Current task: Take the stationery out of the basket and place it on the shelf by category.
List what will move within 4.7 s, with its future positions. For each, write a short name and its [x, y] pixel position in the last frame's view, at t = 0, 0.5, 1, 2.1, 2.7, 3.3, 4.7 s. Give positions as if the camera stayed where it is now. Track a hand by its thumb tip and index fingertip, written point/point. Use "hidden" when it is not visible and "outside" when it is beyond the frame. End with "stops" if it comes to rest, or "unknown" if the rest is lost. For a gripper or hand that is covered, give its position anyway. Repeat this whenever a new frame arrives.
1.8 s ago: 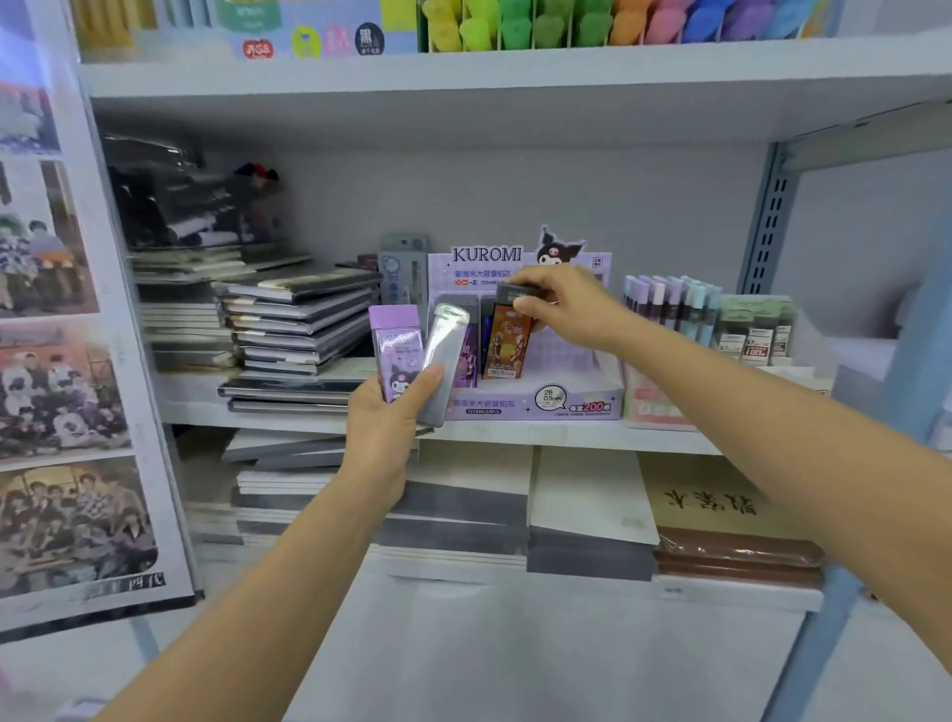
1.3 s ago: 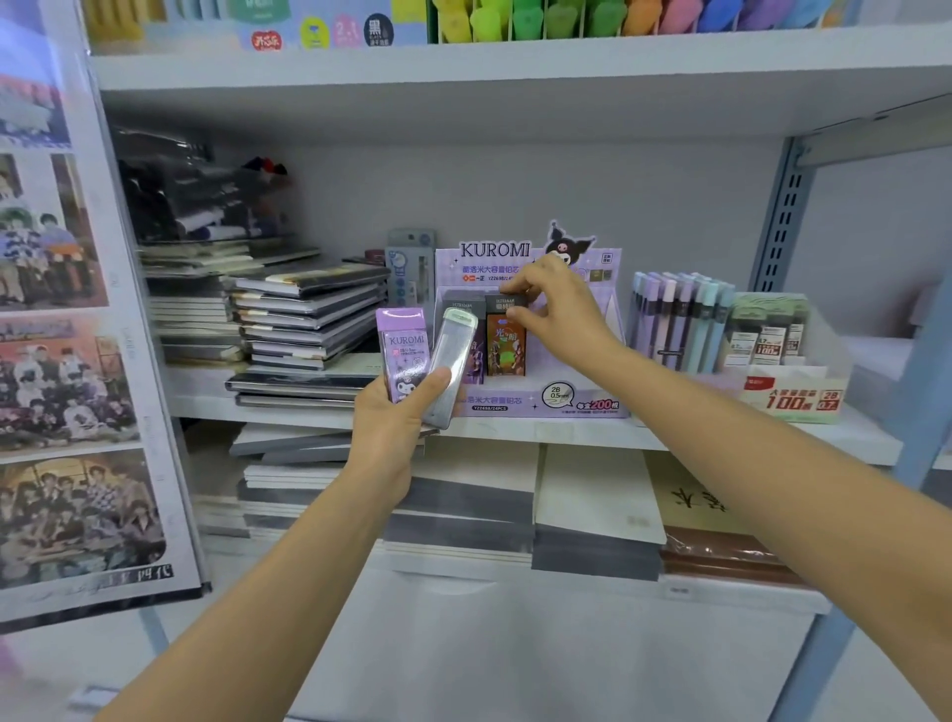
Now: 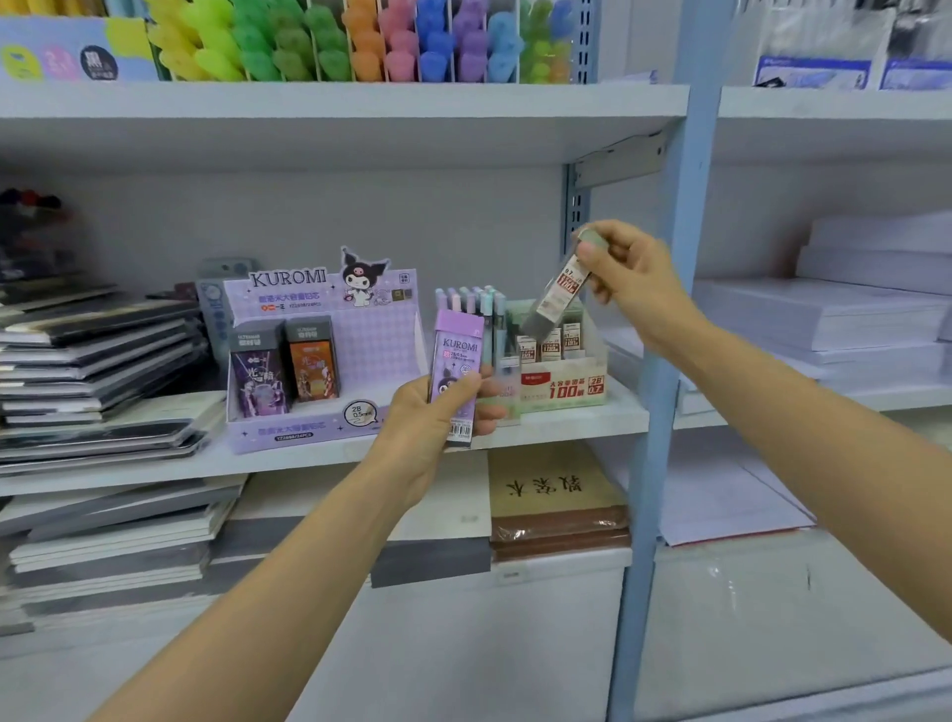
purple Kuromi lead case: [455, 375] [468, 377] [469, 383] [345, 339] [355, 347] [348, 358] hidden
gray lead case with green cap: [564, 286] [553, 320] [550, 338] hidden hidden hidden hidden
left hand: [478, 374]/[487, 371] [488, 379]/[487, 366] [491, 388]/[485, 370] [286, 478]/[290, 420] [305, 481]/[318, 420] [311, 482]/[322, 409] outside
right hand: [582, 250]/[573, 243] [549, 294]/[542, 288] [554, 295]/[554, 271] [344, 307]/[340, 292] [353, 318]/[346, 303] [348, 330]/[340, 310] outside

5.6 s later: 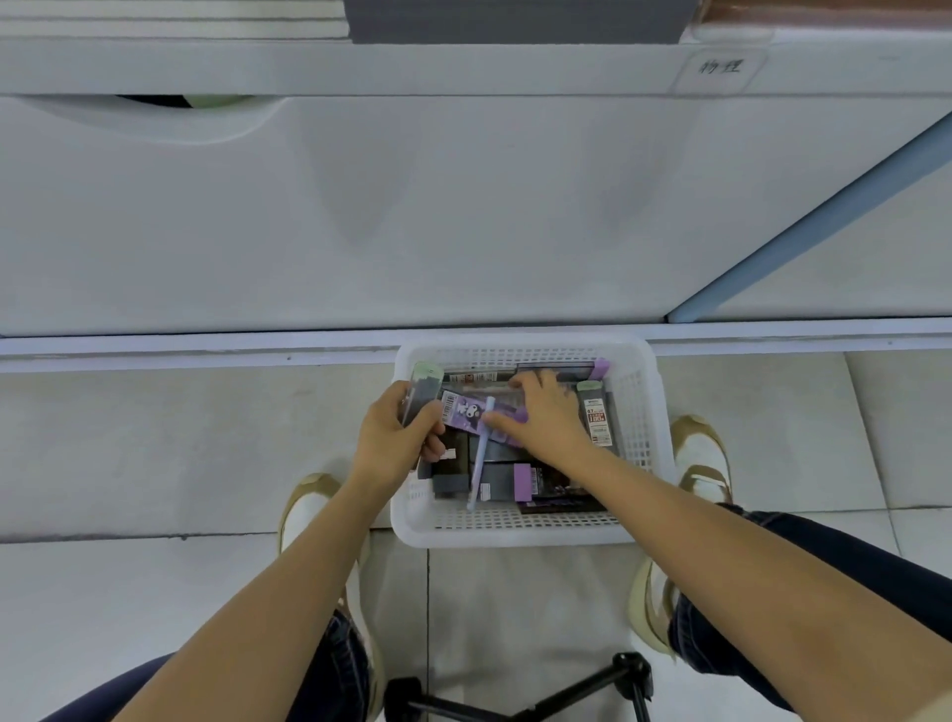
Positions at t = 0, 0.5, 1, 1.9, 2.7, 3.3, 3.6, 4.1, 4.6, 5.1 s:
purple Kuromi lead case: [483, 417] [485, 425] [504, 404] [437, 368] [383, 138] hidden hidden hidden hidden hidden
gray lead case with green cap: hidden hidden [512, 445] [549, 353] [587, 227] hidden hidden hidden hidden hidden
gray lead case with green cap: [421, 405] [420, 401] [421, 399] [401, 379] [326, 180] hidden hidden hidden hidden hidden
pale pink pen: hidden hidden [489, 385] [545, 357] [457, 271] hidden hidden hidden hidden hidden
left hand: [435, 404]/[434, 401] [435, 401]/[435, 397] [434, 402]/[435, 397] [451, 393]/[455, 394] [466, 197]/[469, 238] unknown
right hand: [483, 412]/[510, 383] [482, 425]/[505, 394] [505, 424]/[499, 382] [529, 387]/[516, 377] [580, 229]/[573, 246] unknown

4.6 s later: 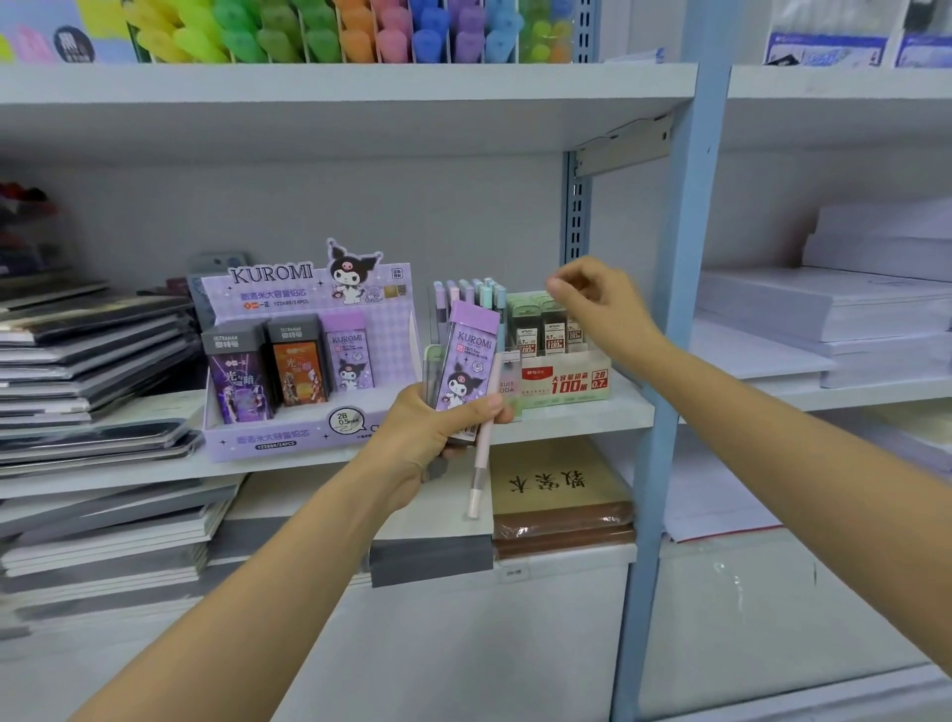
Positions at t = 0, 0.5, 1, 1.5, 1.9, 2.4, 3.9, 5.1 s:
purple Kuromi lead case: [466, 369] [454, 372] [366, 345] [438, 349] [390, 338] [383, 349] [469, 349] [347, 349]
gray lead case with green cap: [433, 387] [412, 390] [333, 369] [405, 373] [354, 358] [344, 365] [403, 382] [256, 427]
pale pink pen: [486, 435] [482, 404] [453, 387] [483, 435] [521, 277] [484, 323] hidden hidden
left hand: [509, 396]/[497, 397] [487, 403]/[479, 402] [429, 370]/[402, 367] [486, 404]/[460, 387] [418, 346]/[401, 356] [411, 359]/[396, 357] [470, 384]/[451, 389] [281, 410]/[279, 395]
right hand: [549, 286]/[546, 284] [521, 337]/[511, 333] [500, 432]/[486, 419] [454, 373]/[459, 364] [554, 227]/[542, 220] [492, 277]/[480, 277] [491, 317]/[479, 298] [352, 319]/[341, 301]

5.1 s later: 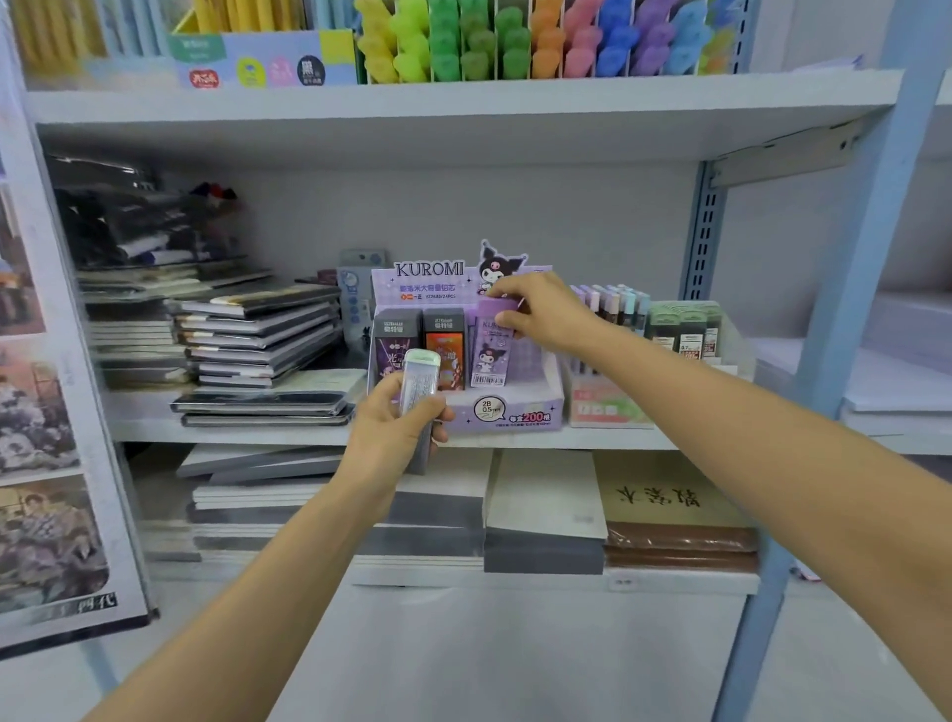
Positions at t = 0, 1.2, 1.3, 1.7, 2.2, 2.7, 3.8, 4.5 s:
gray lead case with green cap: [418, 405] [540, 391] [572, 376] [718, 302] [717, 321] [716, 311] [713, 342] hidden
left hand: [441, 392]/[438, 379] [547, 375]/[555, 375] [565, 375]/[577, 370] [651, 401]/[653, 341] [652, 428]/[663, 349] [648, 430]/[663, 350] [648, 429]/[664, 350] outside
right hand: [497, 315]/[487, 298] [555, 326]/[543, 323] [586, 315]/[582, 315] [742, 261]/[725, 271] [712, 297]/[711, 300] [710, 279]/[722, 267] [705, 316]/[714, 307] outside

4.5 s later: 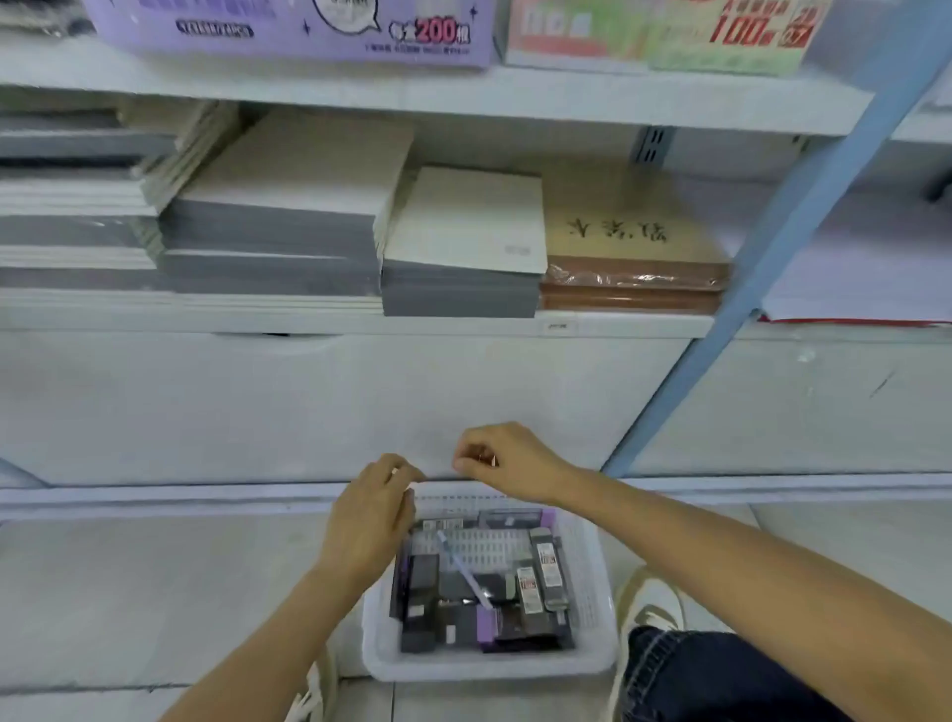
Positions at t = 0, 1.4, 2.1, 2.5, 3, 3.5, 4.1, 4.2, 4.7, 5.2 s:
blue and lilac pen: [464, 570] [451, 493] [404, 562] [401, 547] [425, 473] [363, 351] outside outside outside outside
purple Kuromi lead case: [464, 625] [464, 625] [465, 624] [473, 550] [467, 408] [443, 231] outside outside outside outside
gray lead case with green cap: hidden [417, 538] [386, 547] [381, 525] [405, 429] [328, 270] outside outside outside outside
gray lead case with green cap: hidden [427, 591] [378, 620] [363, 595] [371, 506] [295, 398] [34, 109] [34, 97] [81, 92] [129, 102]
left hand: [408, 489]/[421, 476] [407, 520]/[426, 522] [406, 554]/[410, 556] [403, 536]/[407, 538] [438, 434]/[439, 449] [406, 286]/[390, 326] outside outside outside outside
right hand: [459, 462]/[462, 466] [451, 518]/[446, 538] [475, 615]/[474, 596] [475, 517]/[471, 520] [480, 340]/[469, 362] [455, 145]/[453, 131] outside outside outside outside

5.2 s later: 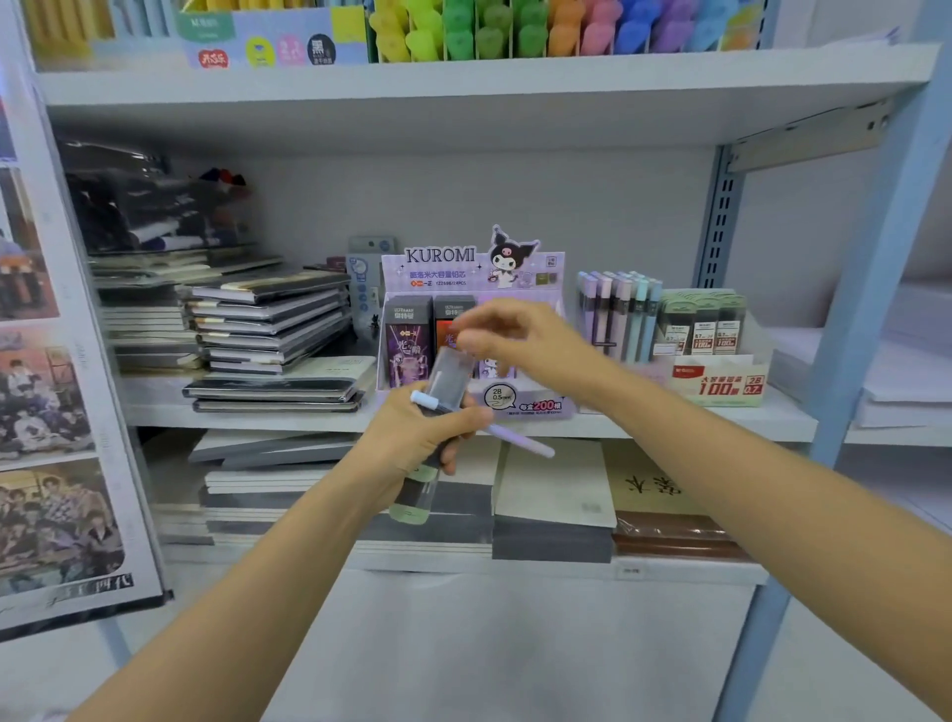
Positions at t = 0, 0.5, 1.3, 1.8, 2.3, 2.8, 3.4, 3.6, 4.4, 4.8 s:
blue and lilac pen: [482, 426] [519, 405] [619, 402] [625, 389] [651, 381] [622, 373] [643, 395] [643, 363] [623, 308] [612, 313]
gray lead case with green cap: [446, 387] [534, 373] [663, 399] [727, 300] [720, 312] [728, 311] hidden hidden hidden hidden
gray lead case with green cap: [421, 476] [480, 461] [565, 446] [581, 417] [591, 431] [572, 421] [576, 418] [574, 415] [547, 403] [544, 405]
left hand: [495, 412]/[476, 414] [520, 384]/[514, 400] [634, 390]/[619, 405] [625, 376]/[630, 376] [651, 382]/[647, 387] [630, 369]/[626, 373] [638, 386]/[642, 388] [626, 372]/[629, 368] [570, 359]/[573, 357] [568, 362]/[572, 359]
right hand: [461, 339]/[454, 333] [568, 360]/[556, 347] [644, 381]/[622, 315] [738, 276]/[742, 253] [726, 289]/[723, 271] [667, 368]/[648, 366] [618, 343]/[596, 319] [641, 312]/[625, 302] [629, 281]/[627, 274] [607, 288]/[609, 264]

